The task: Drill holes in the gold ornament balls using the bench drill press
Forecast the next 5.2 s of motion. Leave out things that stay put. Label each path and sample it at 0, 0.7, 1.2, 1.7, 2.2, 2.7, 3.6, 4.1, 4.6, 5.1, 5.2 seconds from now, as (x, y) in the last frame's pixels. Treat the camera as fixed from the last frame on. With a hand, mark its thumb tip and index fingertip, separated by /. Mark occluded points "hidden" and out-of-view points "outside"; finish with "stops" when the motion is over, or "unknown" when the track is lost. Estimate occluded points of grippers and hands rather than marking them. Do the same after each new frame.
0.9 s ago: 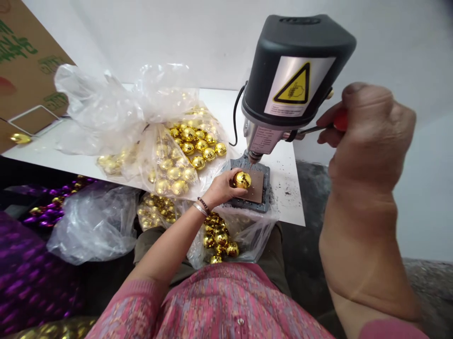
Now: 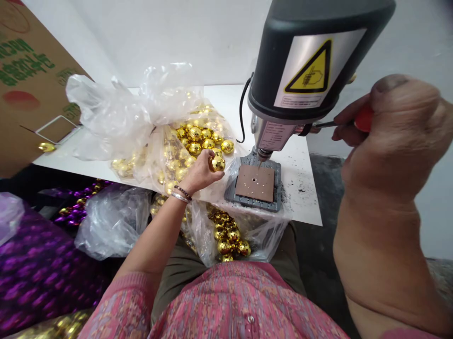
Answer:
drill press lever with red knob: (358, 121) (366, 89) (367, 91) (368, 93) (334, 171) (320, 175) (357, 124) (355, 127) (352, 128) stops
gold ornament ball: (217, 163) (247, 172) (252, 173) (257, 174) (257, 175) (257, 175) (239, 202) hidden hidden hidden hidden
gold ornament ball: (215, 157) (215, 157) (215, 157) (215, 157) (215, 157) (215, 157) (215, 157) (213, 160) (221, 160) (250, 172) (252, 172)
left hand: (220, 173)/(216, 157) (248, 174)/(247, 162) (254, 180)/(252, 165) (261, 184)/(259, 166) (260, 184)/(260, 173) (260, 184)/(259, 171) (241, 214)/(245, 191) (211, 160)/(211, 152) (227, 164)/(219, 160) (253, 179)/(251, 170) (255, 180)/(252, 169)
right hand: (396, 80)/(353, 126) (406, 27)/(361, 84) unknown

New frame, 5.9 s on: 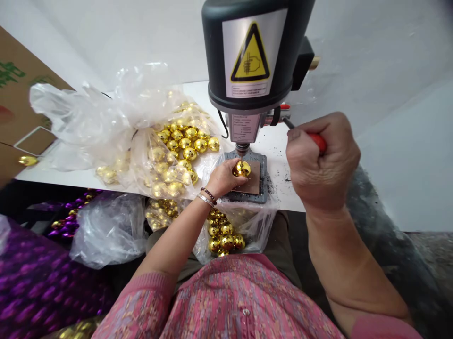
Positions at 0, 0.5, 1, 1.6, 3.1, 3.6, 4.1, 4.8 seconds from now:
drill press lever with red knob: (313, 140) (306, 151) (295, 162) (310, 111) (314, 58) hidden hidden (299, 159)
gold ornament ball: hidden hidden hidden hidden (220, 169) (239, 166) (244, 168) (237, 169)
left hand: (246, 179)/(244, 163) (246, 179)/(244, 163) (246, 179)/(244, 165) (244, 182)/(243, 167) (223, 171)/(223, 161) (240, 174)/(235, 160) (245, 179)/(242, 160) (245, 179)/(246, 167)
right hand: (295, 129)/(296, 139) (291, 146)/(287, 148) (285, 158)/(280, 151) (323, 83)/(307, 115) outside/(315, 42) unknown

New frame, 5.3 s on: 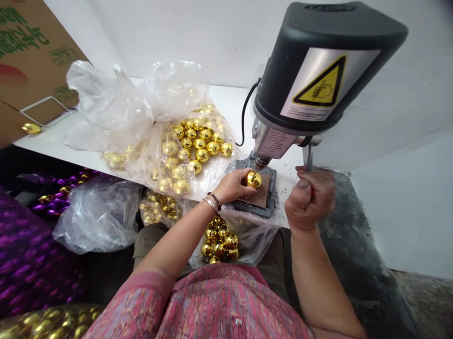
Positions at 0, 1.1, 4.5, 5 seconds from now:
drill press lever with red knob: (309, 181) (354, 142) hidden hidden
gold ornament ball: (253, 180) (186, 249) hidden hidden
clear plastic bag of gold balls: (231, 239) (231, 239) (217, 237) (217, 235)
left hand: (254, 189)/(255, 180) (203, 152)/(199, 154) (200, 240)/(203, 232) (206, 248)/(213, 244)
right hand: (300, 181)/(297, 174) (369, 116)/(341, 143) unknown

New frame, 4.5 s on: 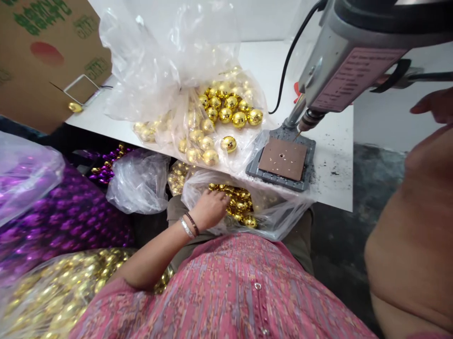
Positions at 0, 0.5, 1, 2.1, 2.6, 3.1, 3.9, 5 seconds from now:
drill press lever with red knob: hidden hidden outside outside outside outside (380, 138) outside
gold ornament ball: (229, 145) (229, 145) (229, 145) (284, 144) (289, 149) (289, 149) (289, 148) hidden
left hand: (226, 209)/(228, 203) (232, 216)/(238, 213) (231, 139)/(226, 146) (288, 149)/(284, 135) (288, 160)/(287, 138) (288, 161)/(289, 139) (289, 161)/(290, 141) (244, 117)/(236, 118)

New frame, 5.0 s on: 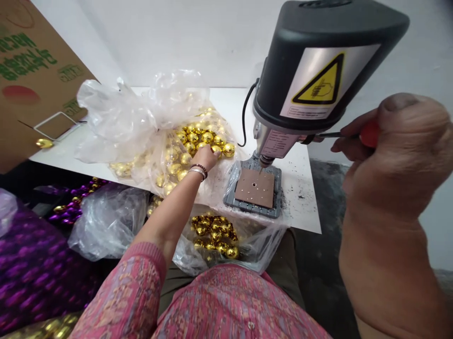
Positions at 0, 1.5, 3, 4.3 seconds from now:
drill press lever with red knob: (365, 135) (358, 141) (365, 127) (361, 136)
gold ornament ball: (216, 151) (256, 180) (241, 205) hidden
gold ornament ball: (228, 150) (228, 150) (228, 150) (247, 180)
left hand: (219, 151)/(212, 151) (259, 190)/(258, 170) (241, 220)/(247, 201) (251, 186)/(249, 180)
right hand: (391, 98)/(348, 121) (381, 107)/(364, 144) (393, 92)/(350, 110) (391, 100)/(354, 129)

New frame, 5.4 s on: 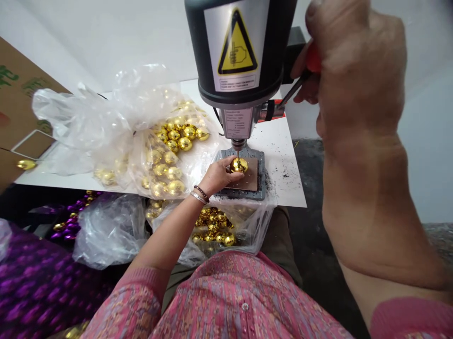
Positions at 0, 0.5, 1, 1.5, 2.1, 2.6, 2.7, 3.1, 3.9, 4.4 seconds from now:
drill press lever with red knob: hidden (297, 152) (282, 160) (307, 92) (311, 97) (304, 105) (301, 110) (299, 110) (306, 85) hidden
gold ornament ball: (185, 144) (185, 144) (185, 144) (185, 144) (185, 144) (185, 144) (187, 144) (201, 147) (226, 164) (234, 165)
left hand: (241, 175)/(239, 159) (241, 175)/(238, 158) (242, 176)/(240, 160) (240, 178)/(237, 163) (213, 223)/(213, 198) (182, 146)/(186, 142) (184, 143)/(185, 143) (205, 152)/(202, 141) (229, 174)/(225, 157) (238, 173)/(234, 157)

